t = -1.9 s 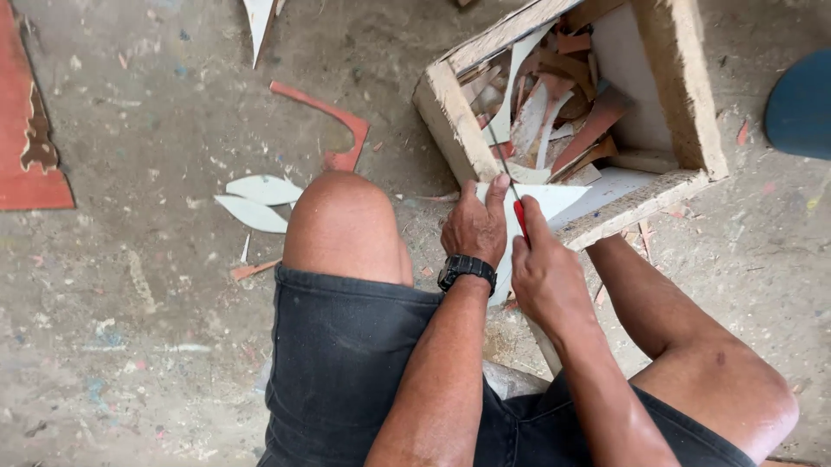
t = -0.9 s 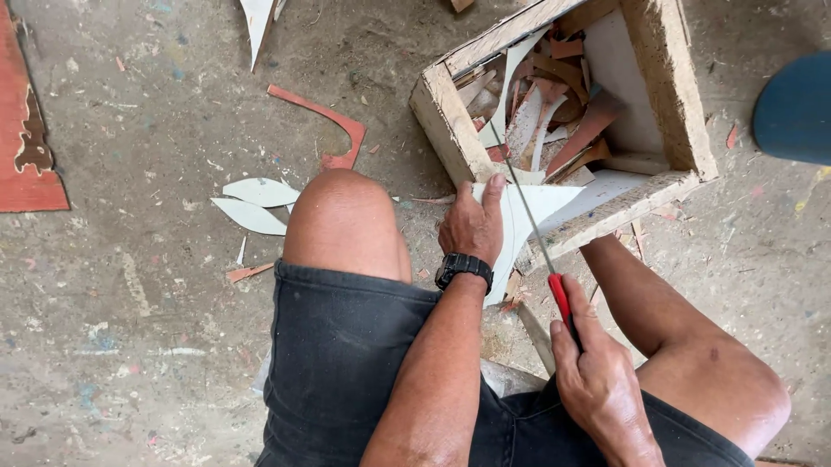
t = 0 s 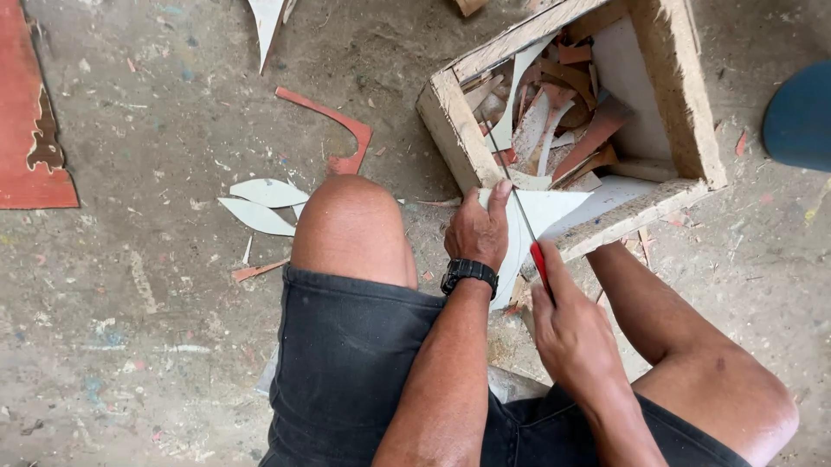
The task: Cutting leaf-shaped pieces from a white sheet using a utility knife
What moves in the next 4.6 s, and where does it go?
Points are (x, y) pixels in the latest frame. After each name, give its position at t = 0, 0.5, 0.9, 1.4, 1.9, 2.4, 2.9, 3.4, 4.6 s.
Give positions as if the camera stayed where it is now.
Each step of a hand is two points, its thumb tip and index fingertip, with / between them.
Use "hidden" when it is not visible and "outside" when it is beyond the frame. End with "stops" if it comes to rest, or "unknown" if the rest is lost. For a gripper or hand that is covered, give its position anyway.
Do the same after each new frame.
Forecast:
red-handled knife with long thin blade: (535, 245) (524, 224) (522, 216) (567, 307) (559, 296) (532, 232) (539, 251) (576, 333) (587, 349)
left hand: (501, 178)/(489, 198) (503, 183)/(490, 198) (502, 199)/(480, 199) stops
right hand: (538, 288)/(543, 237) (528, 265)/(531, 218) (525, 262)/(529, 212) (574, 360)/(580, 305) (564, 347)/(569, 290) (540, 272)/(540, 228) (544, 293)/(542, 249) (583, 379)/(586, 324) (595, 401)/(601, 342)

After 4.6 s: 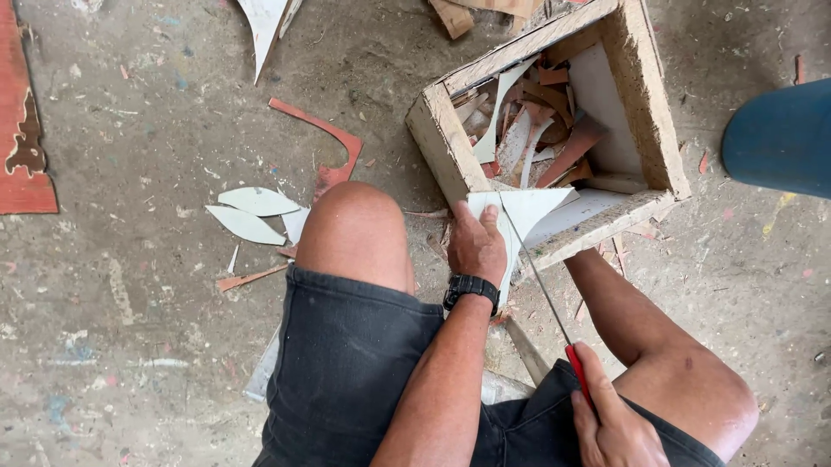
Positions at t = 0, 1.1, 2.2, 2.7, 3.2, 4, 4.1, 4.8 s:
red-handled knife with long thin blade: (570, 346) (523, 254) (545, 294) (568, 341) (530, 267) (562, 326) (575, 349) (515, 238)
right hand: (579, 396)/(583, 340) (527, 289)/(525, 249) (552, 335)/(550, 291) (580, 391)/(579, 338) (535, 309)/(537, 261) (574, 374)/(576, 320) (589, 398)/(589, 345) (523, 273)/(521, 234)

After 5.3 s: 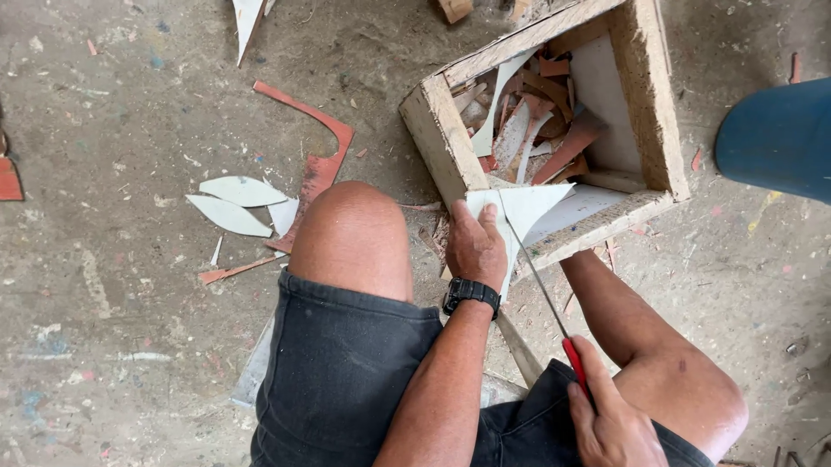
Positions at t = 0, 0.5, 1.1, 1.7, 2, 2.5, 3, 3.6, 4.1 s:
red-handled knife with long thin blade: (566, 340) (537, 282) (526, 259) (518, 249) (557, 328) (517, 249) (516, 244) (512, 231) (567, 343)
left hand: (488, 206)/(475, 212) (488, 207)/(474, 214) (488, 206)/(473, 213) (486, 207)/(472, 213) (488, 208)/(474, 214) (485, 207)/(464, 207) (490, 213)/(459, 205) (495, 212)/(466, 206) (493, 211)/(473, 213)
right hand: (574, 388)/(581, 332) (545, 329)/(542, 278) (532, 307)/(534, 261) (523, 286)/(523, 245) (564, 376)/(568, 322) (524, 288)/(523, 244) (517, 284)/(520, 240) (517, 265)/(518, 224) (571, 387)/(576, 338)

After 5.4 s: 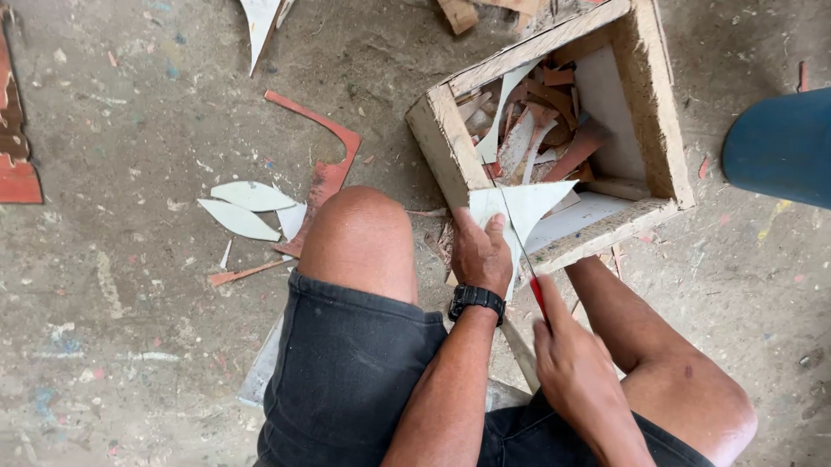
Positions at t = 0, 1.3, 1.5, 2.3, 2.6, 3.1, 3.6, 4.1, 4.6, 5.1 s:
red-handled knife with long thin blade: (534, 279) (526, 270) (567, 344) (571, 360) (531, 277) (557, 338) (551, 330) (526, 270) (573, 344) (557, 352)
white pointed sheet piece: (510, 217) (509, 217) (508, 215) (508, 214) (508, 215) (507, 215) (508, 216) (508, 215) (501, 201) (496, 199)
left hand: (497, 214)/(475, 217) (494, 215)/(474, 219) (494, 213)/(475, 216) (494, 215)/(474, 215) (494, 215)/(475, 219) (494, 216)/(475, 219) (494, 216)/(473, 215) (493, 216)/(474, 220) (489, 202)/(472, 206) (490, 204)/(458, 203)
right hand: (539, 323)/(535, 280) (531, 313)/(530, 265) (574, 393)/(581, 338) (580, 410)/(583, 354) (535, 318)/(537, 272) (559, 379)/(563, 332) (556, 379)/(560, 324) (530, 311)/(534, 264) (574, 389)/(586, 336) (562, 407)/(571, 345)

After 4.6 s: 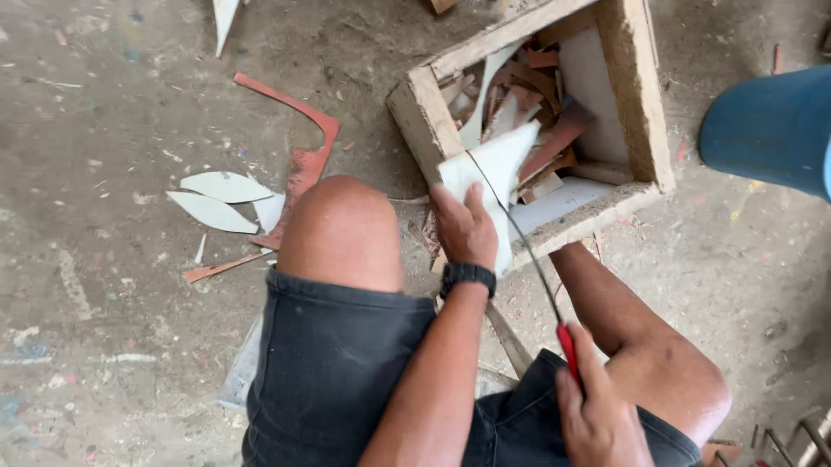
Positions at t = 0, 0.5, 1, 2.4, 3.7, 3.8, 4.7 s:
red-handled knife with long thin blade: (561, 327) (546, 336) (541, 318) (520, 269) (551, 334) (527, 288) (511, 261)
right hand: (563, 372)/(573, 319) (552, 390)/(559, 328) (549, 375)/(552, 318) (529, 317)/(526, 271) (562, 391)/(562, 331) (534, 339)/(530, 284) (518, 308)/(510, 265)

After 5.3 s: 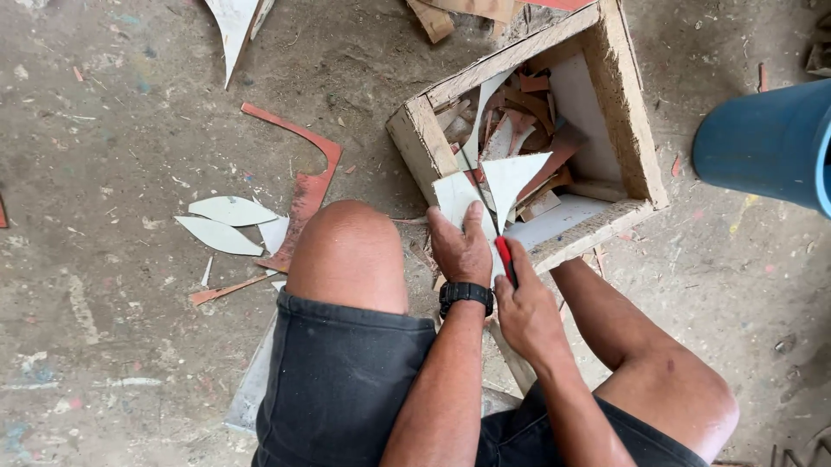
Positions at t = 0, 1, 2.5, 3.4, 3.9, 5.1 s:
red-handled knife with long thin blade: (500, 240) (506, 254) (505, 256) (512, 260) (510, 254) (561, 354)
left hand: (476, 204)/(446, 208) (474, 201)/(454, 211) (472, 205)/(419, 204) (478, 206)/(407, 201) (489, 185)/(424, 199) (489, 201)/(443, 208)
right hand: (500, 275)/(506, 236) (506, 297)/(518, 252) (510, 299)/(511, 254) (519, 299)/(518, 256) (515, 294)/(515, 253) (571, 408)/(577, 352)

